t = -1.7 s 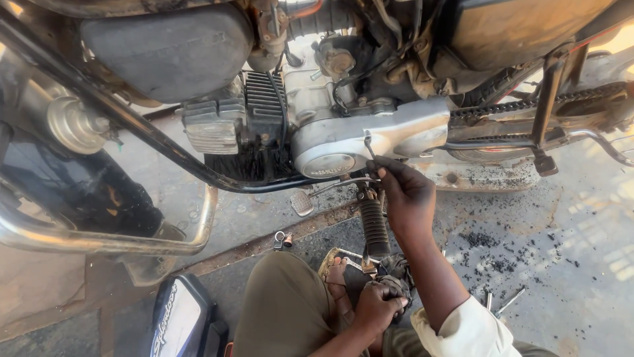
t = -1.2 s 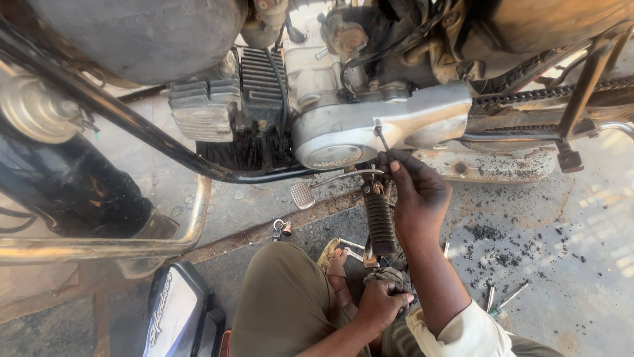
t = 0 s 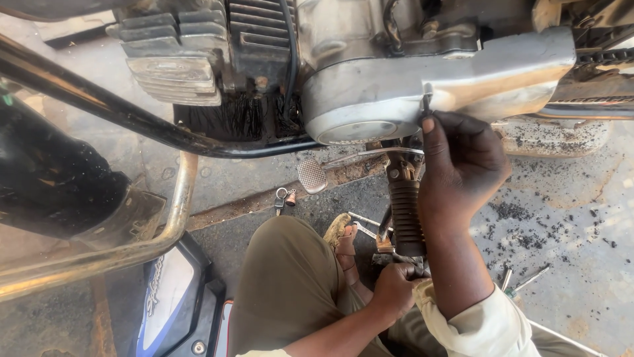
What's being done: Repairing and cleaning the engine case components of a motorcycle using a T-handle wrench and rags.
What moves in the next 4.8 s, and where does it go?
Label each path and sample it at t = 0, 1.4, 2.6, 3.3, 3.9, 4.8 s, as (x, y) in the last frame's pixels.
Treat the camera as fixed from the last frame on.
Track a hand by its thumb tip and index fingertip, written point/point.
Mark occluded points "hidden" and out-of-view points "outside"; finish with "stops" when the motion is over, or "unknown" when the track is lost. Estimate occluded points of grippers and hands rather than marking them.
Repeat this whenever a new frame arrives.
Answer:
steel T-handle wrench: hidden (460, 254) (576, 312) (514, 296) (460, 241) (444, 242)
long dark bolt: (427, 104) hidden (415, 69) (415, 69) hidden hidden
crumpled greasy rag: (416, 269) (447, 299) (403, 312) stops
dark cloth scrap: (448, 256) (448, 256) (492, 262) (448, 177) hidden hidden
left hand: (431, 280)/(434, 281) (411, 266)/(409, 267) (427, 290)/(418, 273) (473, 314)/(488, 310) (471, 243)/(486, 240) (465, 332)/(470, 338)
right hand: (429, 122)/(439, 120) (460, 257)/(458, 253) (587, 336)/(558, 316) outside/(523, 342) (464, 350)/(492, 297) (488, 336)/(459, 294)

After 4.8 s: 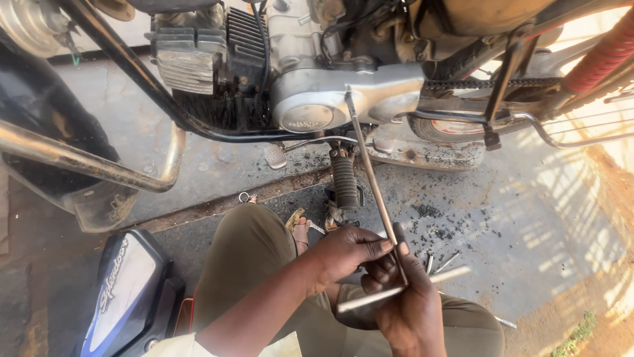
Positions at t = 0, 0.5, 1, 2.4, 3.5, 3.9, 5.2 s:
steel T-handle wrench: (377, 198) (373, 193) (380, 192) (390, 198) (384, 203) (386, 205) (387, 209)
left hand: (389, 244)/(395, 256) (387, 240)/(397, 249) (392, 239)/(414, 229) (400, 248)/(422, 237) (392, 243)/(403, 239) (394, 244)/(405, 237) (391, 244)/(407, 230)
right hand: (406, 251)/(391, 237) (408, 301)/(484, 278) (388, 280)/(387, 275) (383, 289)/(380, 292) (386, 293)/(384, 290) (386, 296)/(384, 298) (383, 297)/(383, 293)

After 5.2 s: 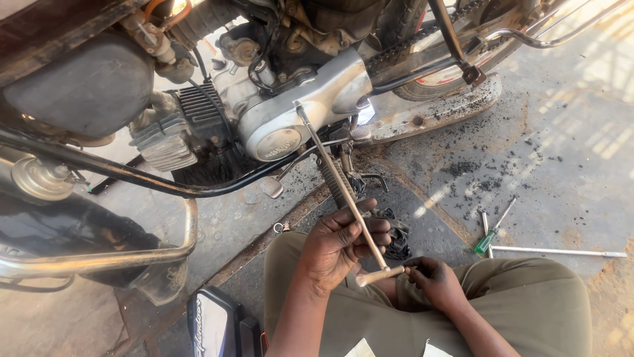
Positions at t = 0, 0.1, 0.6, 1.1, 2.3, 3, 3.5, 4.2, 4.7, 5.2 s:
right hand: (407, 270)/(408, 266) (407, 270)/(409, 265) (405, 270)/(411, 271) (405, 271)/(412, 273) (400, 310)/(402, 276) (389, 314)/(397, 268) (375, 326)/(377, 280) (372, 327)/(375, 292) (381, 319)/(381, 279) (394, 309)/(405, 265)

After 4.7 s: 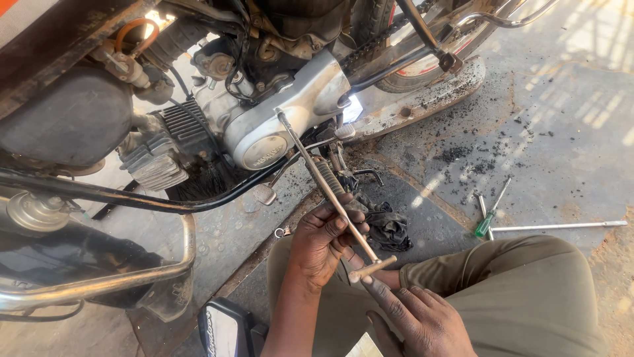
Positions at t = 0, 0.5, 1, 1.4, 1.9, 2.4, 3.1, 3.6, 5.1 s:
right hand: (374, 317)/(369, 277) (387, 305)/(393, 260) (389, 300)/(404, 244) (382, 307)/(407, 243) (372, 322)/(385, 253) (368, 333)/(374, 272) (368, 331)/(373, 273) (395, 295)/(411, 236) (389, 305)/(411, 238)

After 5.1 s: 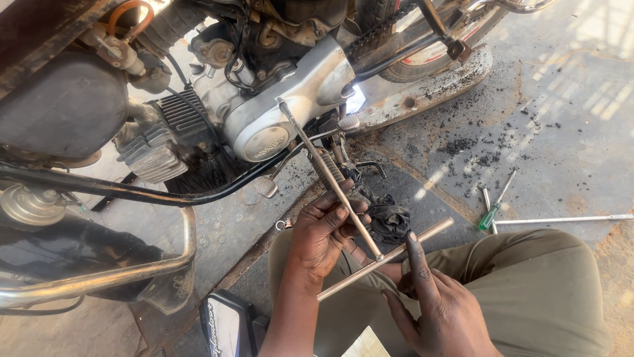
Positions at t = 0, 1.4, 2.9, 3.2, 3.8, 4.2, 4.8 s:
left hand: (344, 207)/(350, 185) (345, 208)/(350, 186) (340, 206)/(346, 185) (339, 207)/(345, 186) (356, 225)/(374, 213) (367, 225)/(381, 216) (361, 234)/(381, 232)
right hand: (393, 298)/(415, 231) (386, 303)/(407, 236) (376, 329)/(388, 251) (371, 348)/(363, 275) (378, 318)/(357, 271) (379, 317)/(379, 247) (406, 223)/(393, 240)

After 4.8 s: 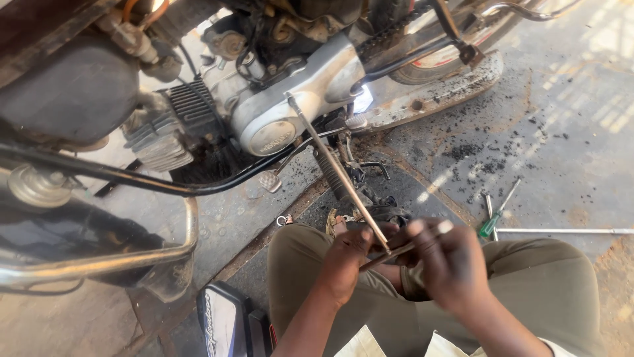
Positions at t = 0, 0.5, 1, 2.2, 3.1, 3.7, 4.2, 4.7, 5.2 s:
steel T-handle wrench: (341, 179) (339, 176) (334, 172) (331, 173) (340, 169) (340, 167) (336, 167) (336, 173) (350, 170)
left hand: (367, 235)/(386, 234) (340, 264)/(357, 289) (327, 265)/(336, 288) (377, 272)/(364, 249) (375, 271)/(360, 286) (359, 268)/(353, 289) (353, 263)/(360, 275) (331, 272)/(347, 294) (341, 271)/(356, 294)
right hand: (415, 226)/(400, 242) (425, 214)/(404, 224) (363, 239)/(340, 196) (356, 224)/(356, 186) (403, 221)/(380, 174) (400, 211)/(393, 165) (380, 222)/(372, 184) (373, 219)/(368, 196) (396, 223)/(387, 189)

